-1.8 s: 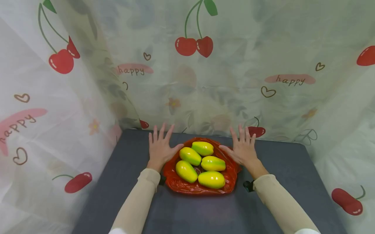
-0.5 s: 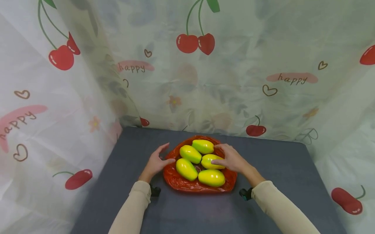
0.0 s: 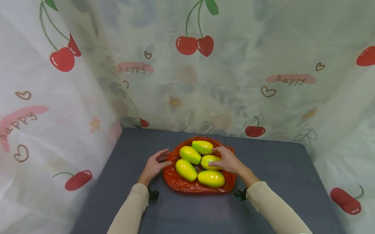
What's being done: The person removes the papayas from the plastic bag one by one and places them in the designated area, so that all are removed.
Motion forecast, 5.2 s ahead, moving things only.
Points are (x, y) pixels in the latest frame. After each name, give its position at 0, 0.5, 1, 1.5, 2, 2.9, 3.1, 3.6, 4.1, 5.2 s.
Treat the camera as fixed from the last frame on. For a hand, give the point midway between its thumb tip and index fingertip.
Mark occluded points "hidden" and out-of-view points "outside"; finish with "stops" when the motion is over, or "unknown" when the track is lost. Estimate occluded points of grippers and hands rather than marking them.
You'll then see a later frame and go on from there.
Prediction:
yellow-green papaya: (213, 162) (213, 162) (212, 162) (212, 161) (213, 159) (229, 153) (234, 152) (245, 150) (250, 148) (251, 152)
right hand: (209, 155) (208, 157) (208, 157) (208, 156) (210, 154) (227, 147) (232, 145) (243, 144) (247, 142) (249, 145)

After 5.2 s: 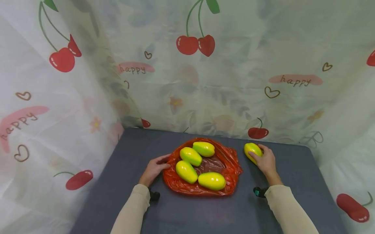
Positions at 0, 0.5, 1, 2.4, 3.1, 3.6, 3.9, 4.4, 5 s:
right hand: (252, 147) (252, 147) (252, 145) (234, 149) (219, 160) (210, 166) (207, 171) (206, 175) (206, 177)

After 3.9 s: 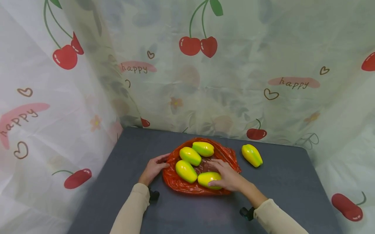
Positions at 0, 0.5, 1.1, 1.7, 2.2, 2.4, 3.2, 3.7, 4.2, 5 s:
yellow-green papaya: (211, 181) (211, 181) (210, 181) (211, 179) (215, 173) (218, 169) (233, 160) (242, 156) (257, 152) (272, 153)
right hand: (207, 170) (205, 174) (206, 177) (207, 174) (211, 167) (215, 164) (230, 155) (240, 152) (255, 148) (270, 149)

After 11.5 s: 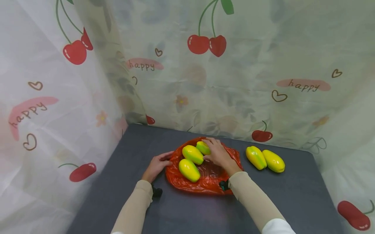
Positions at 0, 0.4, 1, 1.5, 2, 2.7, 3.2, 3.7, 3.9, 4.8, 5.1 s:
yellow-green papaya: (206, 148) (206, 149) (205, 150) (207, 149) (211, 151) (226, 155) (240, 158) (251, 166) (255, 170) (258, 179) (259, 179)
right hand: (202, 147) (204, 148) (205, 148) (208, 148) (211, 150) (225, 154) (239, 157) (250, 165) (254, 169) (257, 177) (257, 177)

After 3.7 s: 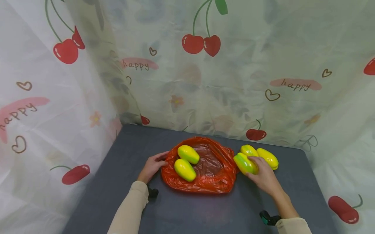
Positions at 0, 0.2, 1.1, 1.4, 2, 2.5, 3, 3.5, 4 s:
yellow-green papaya: (246, 164) (250, 168) (253, 177) stops
right hand: (245, 163) (248, 168) (251, 175) (251, 175) (252, 168) (247, 160) (234, 157) (223, 153) (210, 151)

